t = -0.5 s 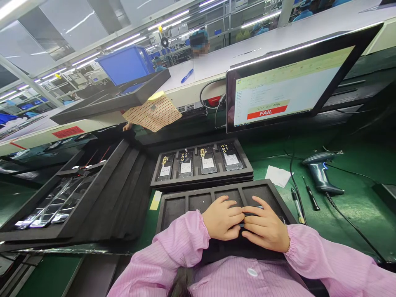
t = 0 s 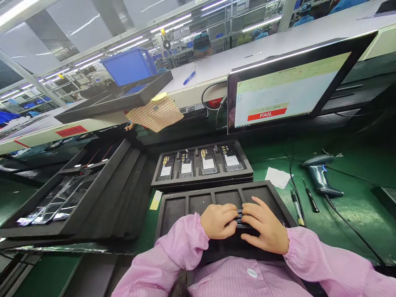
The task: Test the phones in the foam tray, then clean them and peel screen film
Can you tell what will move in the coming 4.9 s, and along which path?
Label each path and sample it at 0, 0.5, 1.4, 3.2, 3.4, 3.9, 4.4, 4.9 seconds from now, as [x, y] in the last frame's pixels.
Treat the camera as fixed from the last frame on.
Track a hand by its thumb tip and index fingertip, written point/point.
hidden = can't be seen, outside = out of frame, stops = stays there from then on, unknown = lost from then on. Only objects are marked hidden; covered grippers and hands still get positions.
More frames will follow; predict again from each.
stack of smartphones: [241, 219] [238, 214] [245, 230] [243, 220] [244, 220] [243, 223] [242, 221] [239, 222]
white cleaning cloth: [278, 177] [278, 177] [278, 177] [274, 180] [271, 179] [235, 216] [294, 198] [293, 206]
left hand: [235, 222]/[240, 220] [205, 205]/[211, 206] [224, 220]/[238, 213] [228, 217]/[238, 213] [227, 216]/[238, 213] [231, 214]/[235, 219] [226, 214]/[238, 214] [235, 226]/[234, 212]
right hand: [241, 231]/[241, 222] [223, 220]/[222, 210] [259, 220]/[241, 205] [278, 185]/[273, 186] [281, 183]/[273, 176] [244, 234]/[234, 230] [298, 187]/[299, 178] [241, 225]/[236, 216]

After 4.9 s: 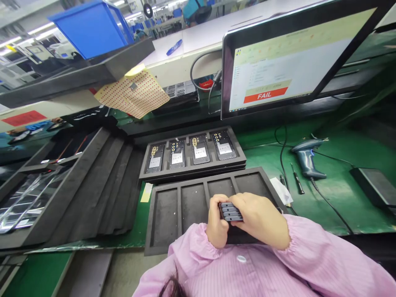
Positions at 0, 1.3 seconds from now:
stack of smartphones: [231, 212] [233, 191]
left hand: [228, 217]/[227, 202] [237, 212]/[229, 186]
right hand: [234, 214]/[229, 206] [238, 192]/[244, 177]

